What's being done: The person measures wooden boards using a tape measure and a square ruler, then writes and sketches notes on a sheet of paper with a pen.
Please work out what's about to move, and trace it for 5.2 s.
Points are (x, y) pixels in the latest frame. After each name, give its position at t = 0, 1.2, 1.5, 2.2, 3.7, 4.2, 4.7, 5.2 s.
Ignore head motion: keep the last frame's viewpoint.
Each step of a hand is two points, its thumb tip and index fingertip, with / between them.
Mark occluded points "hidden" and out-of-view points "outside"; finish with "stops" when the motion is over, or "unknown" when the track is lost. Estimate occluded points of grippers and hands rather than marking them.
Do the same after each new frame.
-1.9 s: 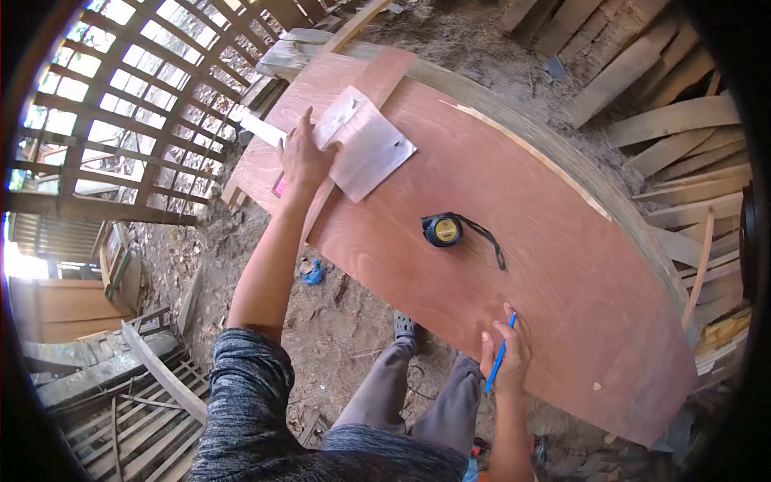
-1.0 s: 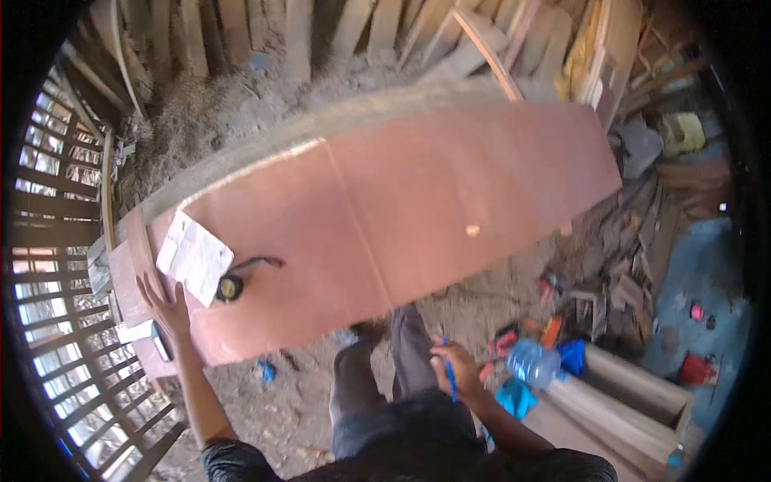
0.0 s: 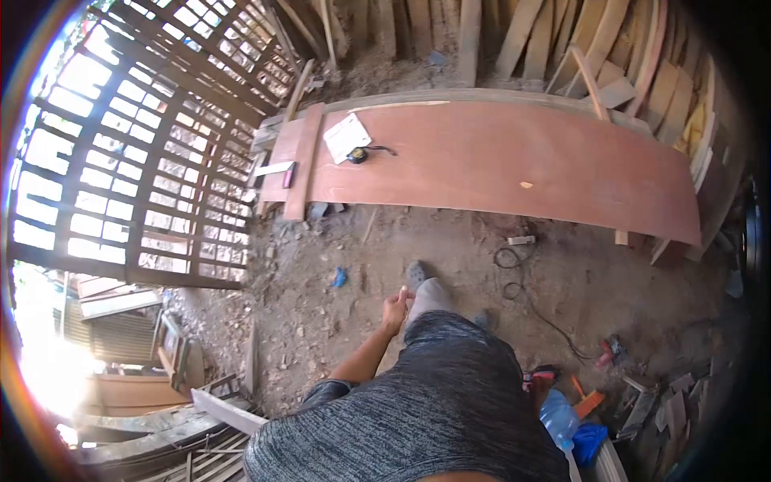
blue pen: hidden hidden hidden (547, 306) (449, 305) (455, 302) (446, 315) (440, 319)
left hand: (404, 287)/(412, 300) (518, 404)/(534, 383) (519, 443)/(540, 423) (389, 326)/(418, 313) (177, 163)/(155, 155) (116, 179)/(130, 182) (122, 212)/(132, 206) (126, 232)/(131, 218)
right hand: (537, 375)/(535, 375) (542, 369)/(545, 369) (528, 380)/(530, 378) (537, 296)/(539, 295) (444, 298)/(446, 294) (448, 293)/(450, 293) (442, 306)/(445, 305) (442, 312)/(446, 312)

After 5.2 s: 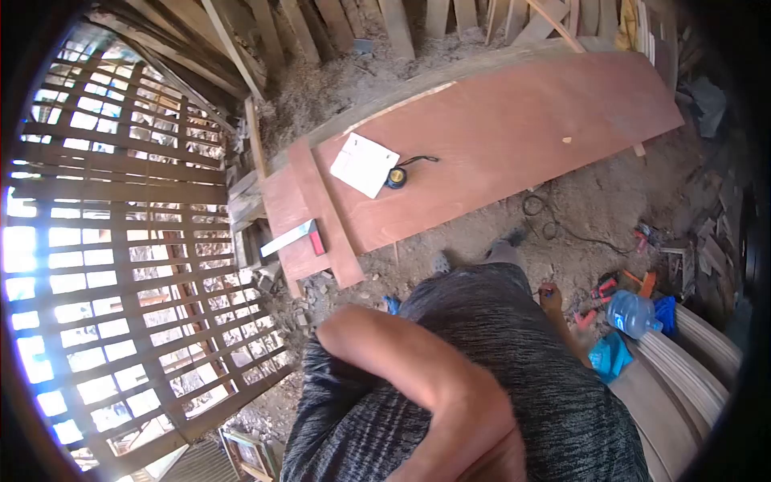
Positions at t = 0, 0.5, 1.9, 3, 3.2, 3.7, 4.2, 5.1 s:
left hand: outside outside (326, 353)/(389, 316) (461, 263)/(453, 281) (454, 259)/(445, 281) (456, 255)/(462, 271) (486, 284)/(483, 280) (484, 251)/(485, 241)

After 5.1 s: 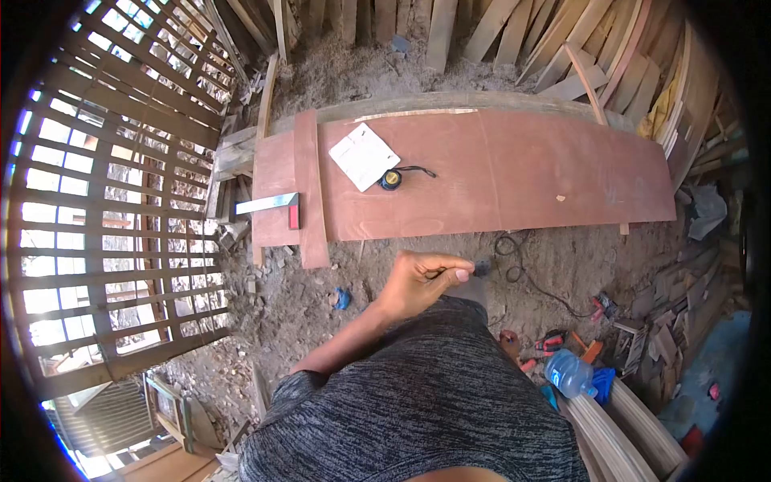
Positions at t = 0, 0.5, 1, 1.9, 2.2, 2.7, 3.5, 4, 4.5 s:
blue pen: hidden hidden hidden hidden (501, 335) (505, 334) (504, 336) (503, 331) (581, 219)
left hand: (463, 276)/(467, 267) (455, 277)/(454, 281) (404, 327)/(455, 303) unknown

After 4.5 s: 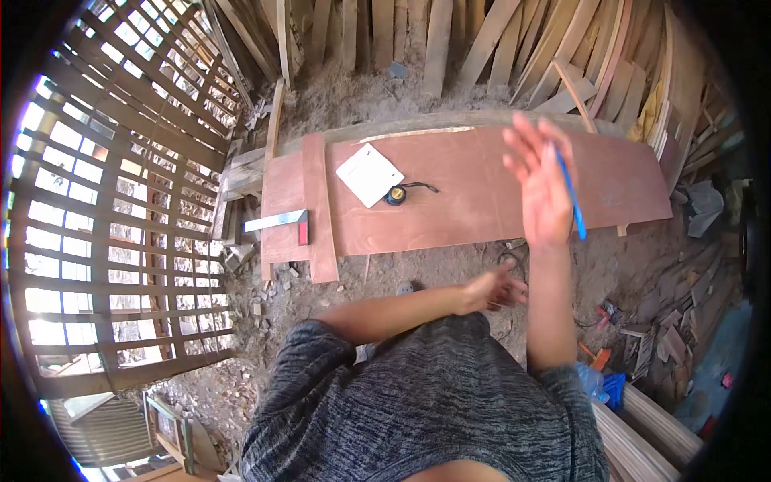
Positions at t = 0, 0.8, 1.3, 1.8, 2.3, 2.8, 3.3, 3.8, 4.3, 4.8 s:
blue pen: (570, 193) (487, 244) (538, 160) (481, 224) (419, 299) (398, 317) (396, 316) (383, 315) (383, 317) (369, 327)
left hand: (509, 260)/(524, 287) (467, 256)/(497, 255) (528, 256)/(568, 294) (500, 264)/(550, 298) (528, 303)/(549, 335) (529, 307)/(548, 338) (529, 307)/(547, 339) (521, 306)/(541, 339) (513, 306)/(533, 339) (497, 303)/(521, 336)
right hand: (549, 152)/(534, 128) (464, 224)/(463, 215) (524, 136)/(522, 125) (471, 203)/(467, 193) (406, 292)/(394, 279) (385, 307)/(370, 298) (383, 311)/(373, 299) (371, 312)/(360, 299) (368, 314)/(358, 303) (357, 320)/(349, 310)

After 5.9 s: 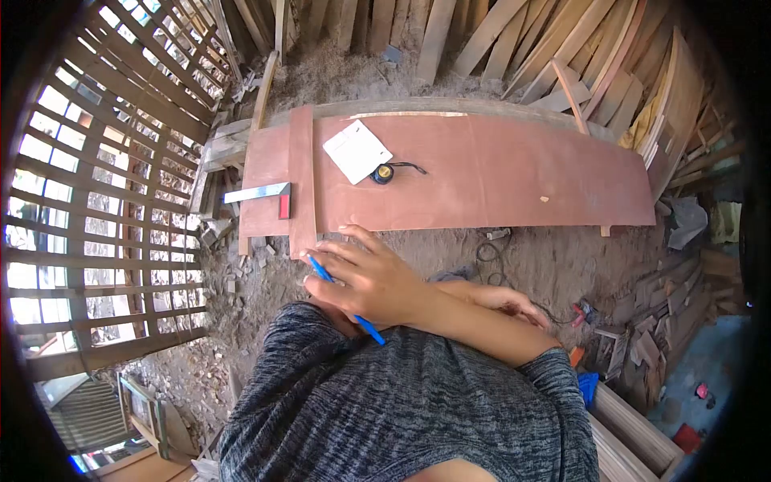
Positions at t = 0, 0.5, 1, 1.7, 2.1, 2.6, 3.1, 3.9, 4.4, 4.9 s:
blue pen: (345, 299) (405, 281) (460, 262) (505, 259) (498, 264) (494, 249) (504, 257) (501, 323) (499, 351) hidden
tape measure: (383, 174) (383, 174) (383, 174) (383, 174) (383, 174) (383, 174) (383, 174) (387, 172) (345, 204) (340, 207)
left hand: (486, 286)/(507, 324) (487, 271)/(516, 319) (457, 245)/(470, 245) (384, 209)/(394, 235) (362, 202)/(388, 235) (470, 197)/(505, 215) (493, 235)/(500, 265) (389, 182)/(391, 163) (352, 209)/(341, 190) (350, 212)/(336, 193)
right hand: (331, 294)/(318, 281) (389, 276)/(383, 257) (436, 246)/(436, 232) (489, 239)/(490, 230) (484, 244)/(485, 233) (485, 232)/(491, 212) (501, 244)/(504, 241) (480, 373)/(481, 378) (498, 344)/(500, 347) (495, 349)/(500, 351)

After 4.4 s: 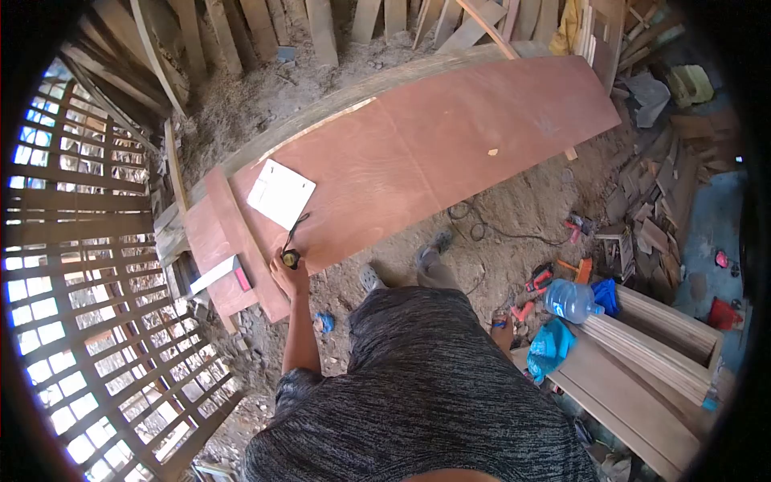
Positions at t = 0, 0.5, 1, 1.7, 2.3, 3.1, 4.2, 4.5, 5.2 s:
blue pen: (499, 324) hidden hidden (422, 303) (420, 303) (490, 185) stops
tape measure: (290, 258) (288, 263) (282, 275) (397, 292) (407, 303) (479, 194) (466, 214) stops
left hand: (300, 260)/(280, 247) (299, 263)/(278, 253) (292, 276)/(271, 267) (408, 307)/(397, 259) (400, 296)/(404, 292) (340, 252)/(332, 248) stops
right hand: (496, 318)/(499, 319) (495, 321)/(501, 320) (486, 330)/(490, 330) (409, 318)/(404, 293) (412, 316)/(404, 292) (491, 193)/(477, 183) (484, 199)/(471, 190) stops

